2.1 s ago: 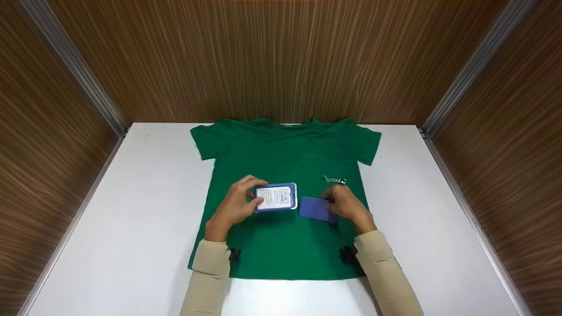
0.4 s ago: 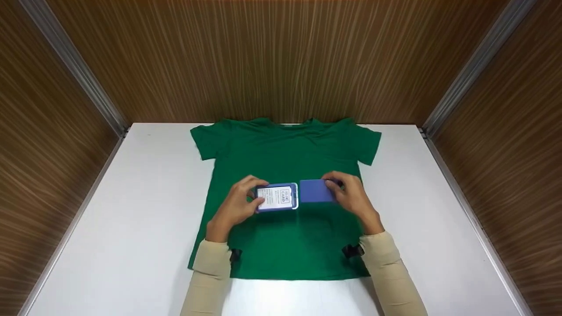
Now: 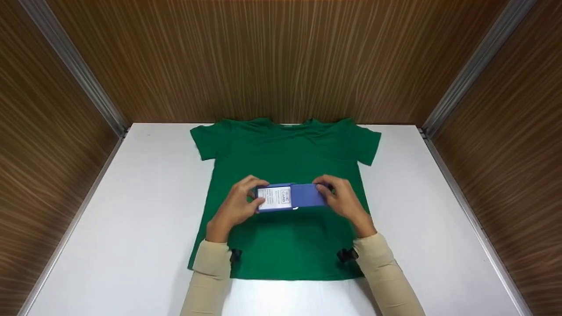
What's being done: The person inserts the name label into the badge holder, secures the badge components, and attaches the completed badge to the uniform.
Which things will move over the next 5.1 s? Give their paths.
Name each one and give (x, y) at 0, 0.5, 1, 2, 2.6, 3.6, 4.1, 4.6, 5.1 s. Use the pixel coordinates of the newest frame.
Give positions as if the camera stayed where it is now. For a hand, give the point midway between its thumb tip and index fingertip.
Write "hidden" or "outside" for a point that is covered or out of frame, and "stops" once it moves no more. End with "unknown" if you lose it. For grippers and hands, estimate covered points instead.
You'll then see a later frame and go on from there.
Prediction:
blue badge back cover: (309, 195) (309, 196) (307, 196) (301, 198) (298, 194) (296, 196) stops

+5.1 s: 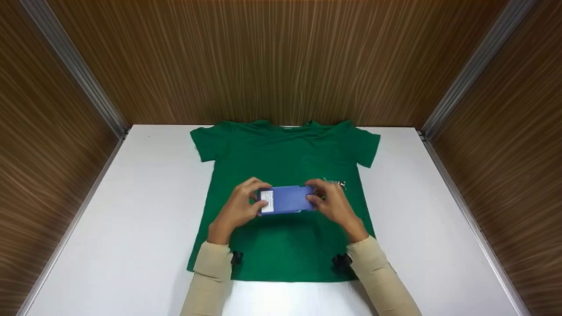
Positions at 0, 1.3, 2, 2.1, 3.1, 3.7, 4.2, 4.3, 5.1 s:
blue badge holder with white name label: (275, 201) (278, 201) (279, 202) (280, 202) (282, 203) (284, 203) stops

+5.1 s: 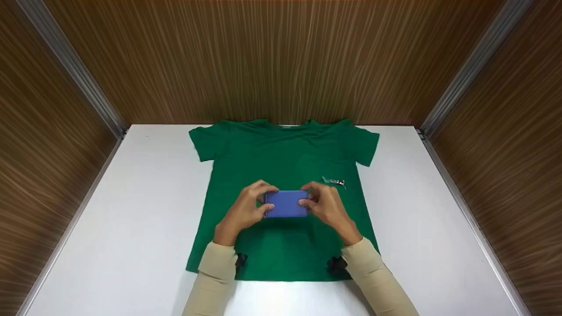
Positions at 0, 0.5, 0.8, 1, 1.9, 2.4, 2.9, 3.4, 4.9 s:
metal badge clip with clear strap: (335, 182) (335, 182) (335, 182) (335, 182) (335, 182) (335, 182) (333, 181) (332, 181) (320, 188)
left hand: (282, 196) (282, 197) (282, 196) (281, 196) (287, 197) (294, 202) (289, 202) stops
right hand: (304, 194) (304, 194) (304, 195) (304, 194) (303, 193) (302, 190) (323, 179) (337, 176) (324, 186)

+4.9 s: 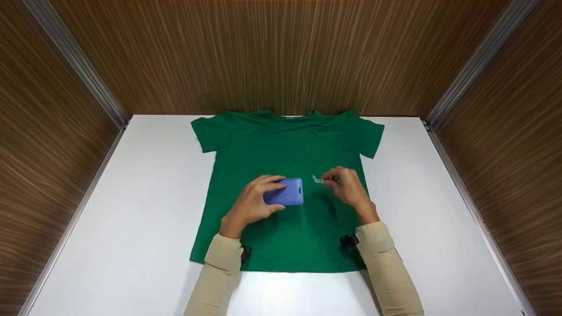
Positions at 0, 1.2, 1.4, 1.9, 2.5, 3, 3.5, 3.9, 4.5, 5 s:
blue badge holder with white name label: (284, 192) (283, 189) (283, 189) (283, 189) (284, 192) (287, 197) (294, 204) (291, 205) (290, 209) (289, 211)
blue badge back cover: (284, 192) (283, 189) (283, 189) (283, 189) (284, 192) (287, 197) (294, 204) (291, 205) (290, 209) (289, 211)
metal badge clip with clear strap: (323, 181) (309, 189) (308, 188) (306, 188) (305, 188) (301, 192) (298, 196) stops
right hand: (328, 179) (314, 186) (313, 186) (312, 186) (311, 186) (305, 191) (305, 193) (304, 195) stops

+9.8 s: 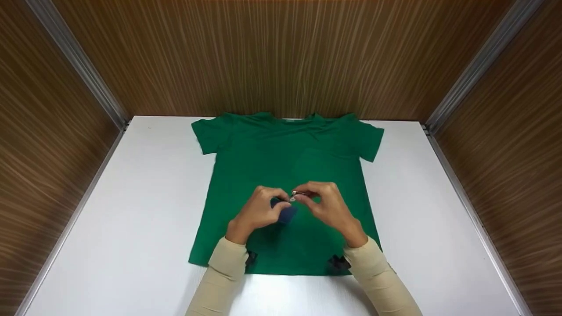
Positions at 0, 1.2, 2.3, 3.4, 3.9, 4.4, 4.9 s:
blue badge holder with white name label: (283, 212) (278, 218) (296, 211) (298, 213) stops
blue badge back cover: (283, 212) (278, 218) (296, 211) hidden hidden hidden hidden
left hand: (296, 201) (293, 199) (302, 189) stops
right hand: (298, 193) (300, 193) (305, 188) stops

